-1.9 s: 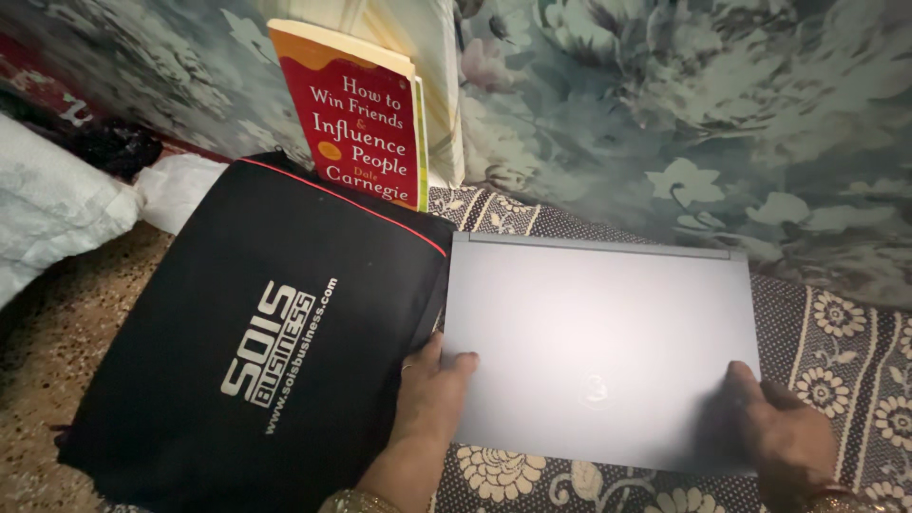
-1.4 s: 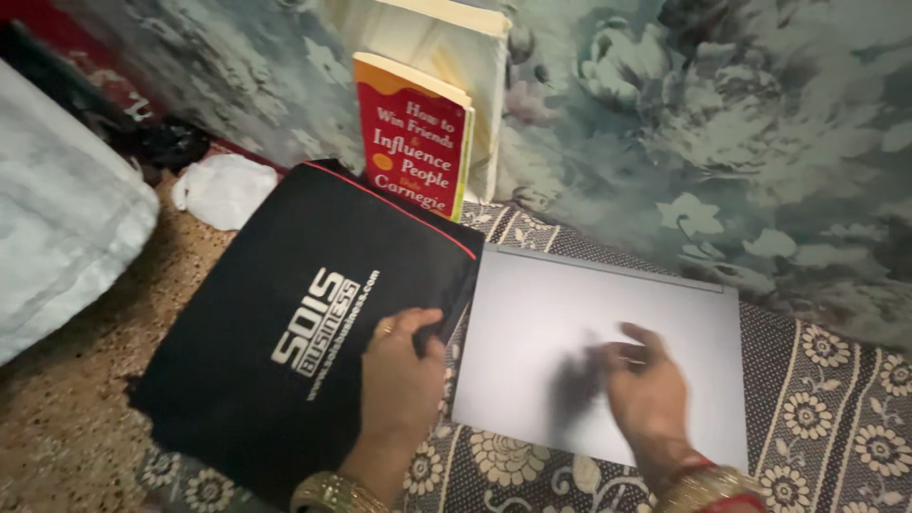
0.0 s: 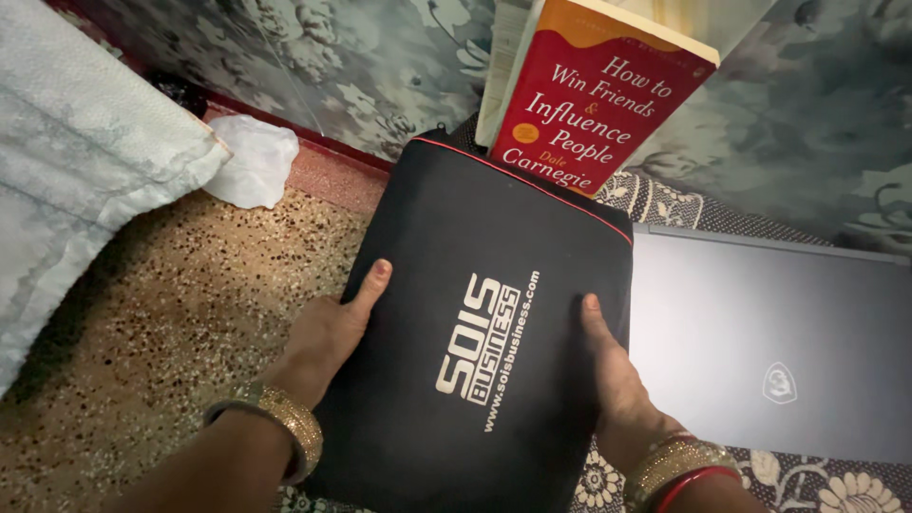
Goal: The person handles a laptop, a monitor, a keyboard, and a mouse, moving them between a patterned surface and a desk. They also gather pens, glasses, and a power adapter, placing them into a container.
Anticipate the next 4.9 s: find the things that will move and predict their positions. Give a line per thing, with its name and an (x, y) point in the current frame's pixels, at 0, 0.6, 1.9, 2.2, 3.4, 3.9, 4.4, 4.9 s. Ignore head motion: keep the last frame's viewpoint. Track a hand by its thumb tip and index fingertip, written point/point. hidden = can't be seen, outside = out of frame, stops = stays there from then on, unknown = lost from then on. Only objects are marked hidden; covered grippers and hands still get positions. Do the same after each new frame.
silver laptop: (777, 346) (777, 346) (628, 288) (603, 297) (582, 267) (609, 265) (695, 274) (695, 274)
black SOIS Business laptop sleeve: (477, 335) (438, 331) (493, 304) stops
left hand: (385, 270)/(343, 316) (359, 284)/(318, 290) (506, 312)/(488, 310) (478, 321)/(468, 328) (498, 260)/(438, 258) (524, 271)/(494, 260) (657, 219)/(630, 207) outside
right hand: (592, 297)/(559, 334) (527, 314)/(576, 350) (703, 261)/(718, 274) (694, 245)/(704, 267) (677, 258)/(676, 273) (723, 260)/(714, 262) (906, 279)/(879, 272) outside

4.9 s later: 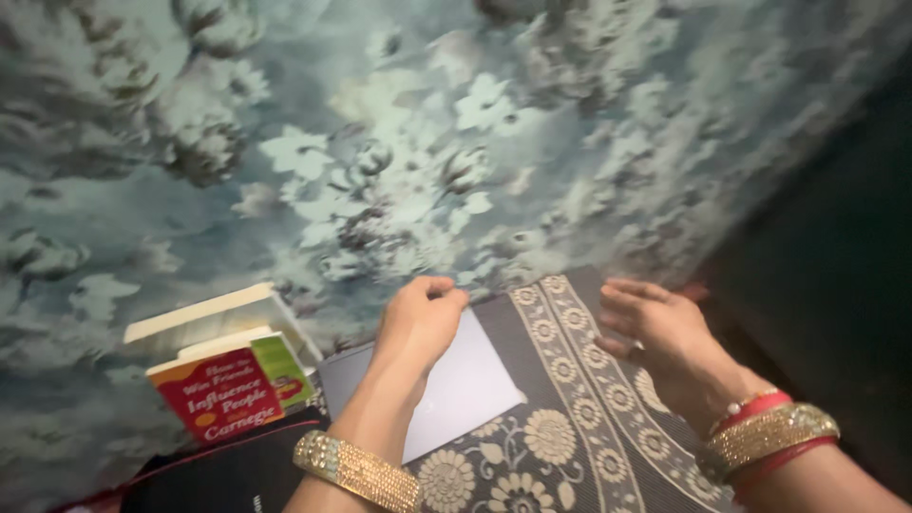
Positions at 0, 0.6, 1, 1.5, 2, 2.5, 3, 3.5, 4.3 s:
left hand: (463, 290)/(447, 281) (737, 172)/(704, 161) outside outside outside outside outside outside outside
right hand: (611, 294)/(605, 287) (859, 194)/(837, 195) outside outside outside unknown

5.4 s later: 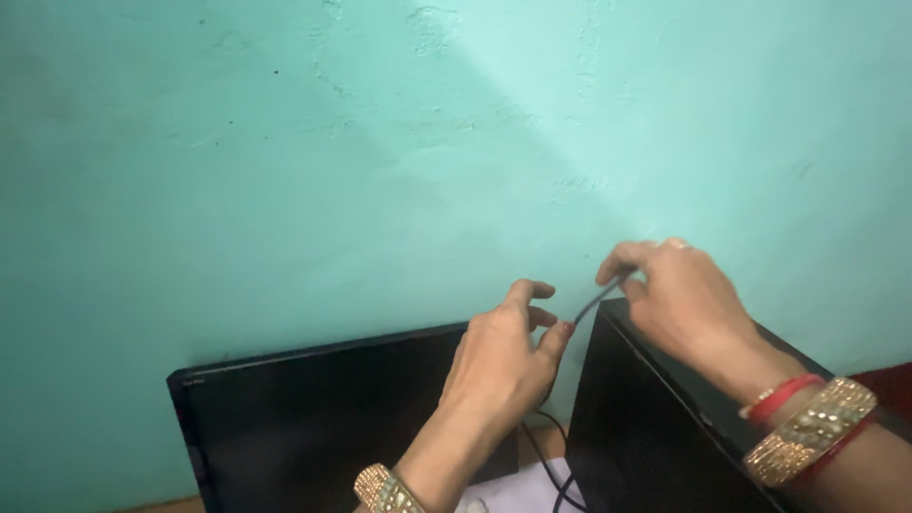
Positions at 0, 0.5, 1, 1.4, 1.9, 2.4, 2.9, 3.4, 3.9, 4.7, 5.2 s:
thick black power cord with plug: (556, 477) (556, 477) (556, 477) outside (538, 361) (556, 346) (581, 366) (561, 344) (449, 228) (433, 409) (433, 379)
thin black cable: (598, 296) (542, 401) (555, 375) stops
left hand: (567, 327)/(544, 296) (503, 371)/(487, 333) (512, 455)/(506, 417) (523, 483)/(511, 453) (522, 429)/(510, 399) (527, 308)/(550, 348) (581, 402)/(586, 371) (528, 371)/(480, 312) (315, 197)/(355, 237) (482, 407)/(493, 358) (534, 376)/(513, 445)
right hand: (628, 283)/(606, 278) (556, 382)/(552, 364) (559, 458)/(564, 449) outside (549, 361)/(563, 388) (556, 387)/(552, 389) (638, 332)/(597, 349) (568, 342)/(554, 331) (550, 328)/(549, 326) (515, 439)/(490, 422) (545, 428)/(532, 386)

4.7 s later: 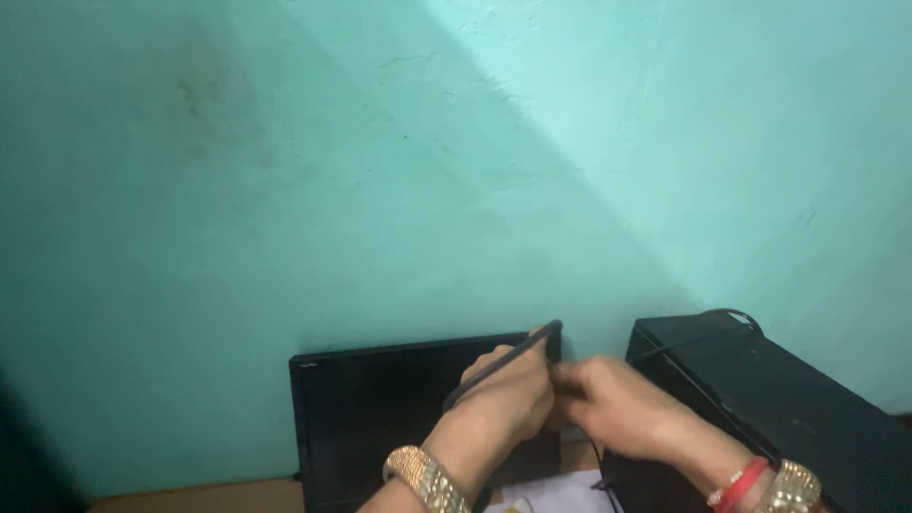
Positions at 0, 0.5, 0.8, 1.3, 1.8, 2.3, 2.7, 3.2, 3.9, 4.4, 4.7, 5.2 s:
thick black power cord with plug: (513, 356) (534, 327) (578, 363) (573, 384) (488, 433) outside outside stops
thin black cable: (596, 456) (596, 456) (596, 456) (596, 456) (607, 507) (542, 478) (574, 430) (584, 303) (569, 144) (546, 178) (626, 156) (612, 167)
left hand: (533, 381)/(539, 350) (570, 367)/(555, 416) (574, 370)/(589, 380) (577, 378)/(586, 381) (482, 437)/(489, 452) (426, 483)/(409, 503) (528, 448)/(543, 503) (556, 344)/(572, 317) (387, 189)/(423, 198) (440, 164)/(477, 156) (631, 163)/(627, 248) (553, 161)/(563, 196)
right hand: (557, 409)/(536, 400) (581, 399)/(569, 372) (610, 419)/(601, 375) outside outside (568, 499)/(558, 477) (614, 381)/(615, 372) (644, 315)/(627, 352) (814, 133)/(758, 149) (652, 207)/(615, 214) (615, 242)/(589, 256) (603, 294)/(527, 399)

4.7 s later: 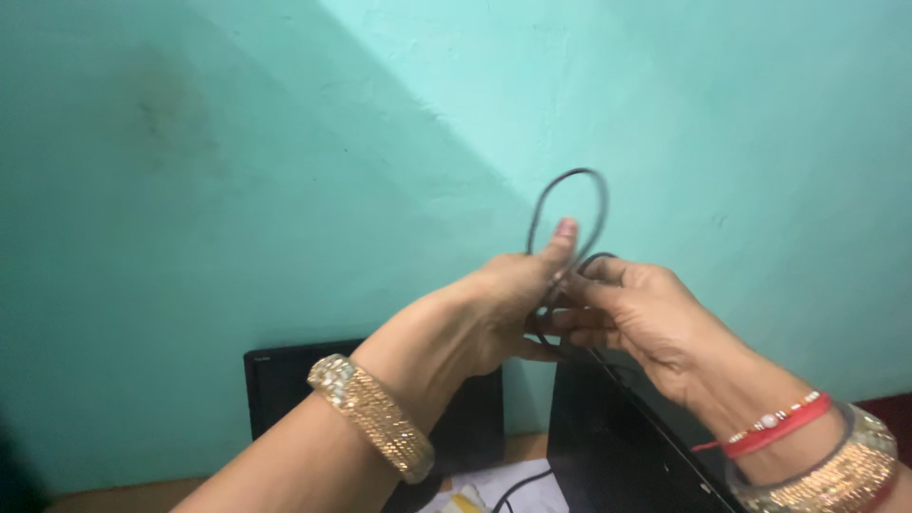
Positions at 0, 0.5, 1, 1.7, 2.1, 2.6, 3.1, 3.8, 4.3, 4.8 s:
thin black cable: (570, 214) (561, 222) (562, 201) (636, 273) (538, 398) outside outside stops
left hand: (572, 219)/(584, 283) (519, 218)/(524, 244) (506, 214)/(507, 257) (539, 338)/(546, 370) (478, 406)/(486, 437) outside outside outside outside outside
right hand: (574, 278)/(557, 290) (558, 315)/(508, 404) (632, 184)/(623, 243) (710, 178)/(670, 213) (578, 337)/(570, 365) outside outside outside outside outside

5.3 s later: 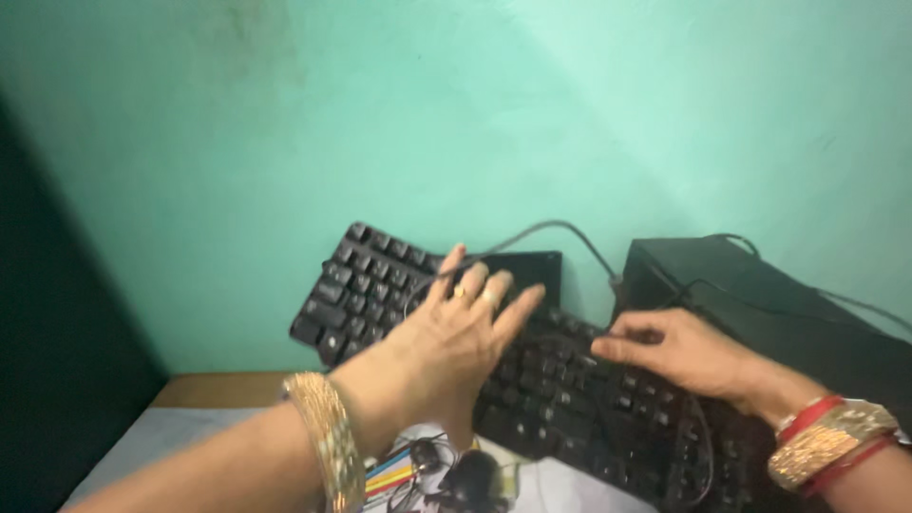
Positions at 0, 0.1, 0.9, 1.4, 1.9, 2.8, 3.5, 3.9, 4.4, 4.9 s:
black Dell keyboard: (520, 378) (558, 355) (866, 327) (854, 349) (834, 354) (849, 358) (737, 262) stops
left hand: (457, 452)/(539, 278) (466, 411)/(548, 246) (707, 292)/(757, 227) (815, 345)/(757, 285) (803, 346)/(773, 306) (699, 317)/(740, 256) (480, 282)/(496, 264) (378, 289)/(385, 256) (353, 284)/(364, 237) (376, 282)/(372, 251)
right hand: (587, 346)/(606, 365) (615, 310)/(632, 338) (901, 279)/(883, 325) (906, 318)/(885, 346) (873, 321)/(911, 344) (847, 215)/(830, 214) (565, 308)/(580, 307) (447, 310)/(464, 308) (420, 281)/(425, 235) (421, 276)/(431, 241)

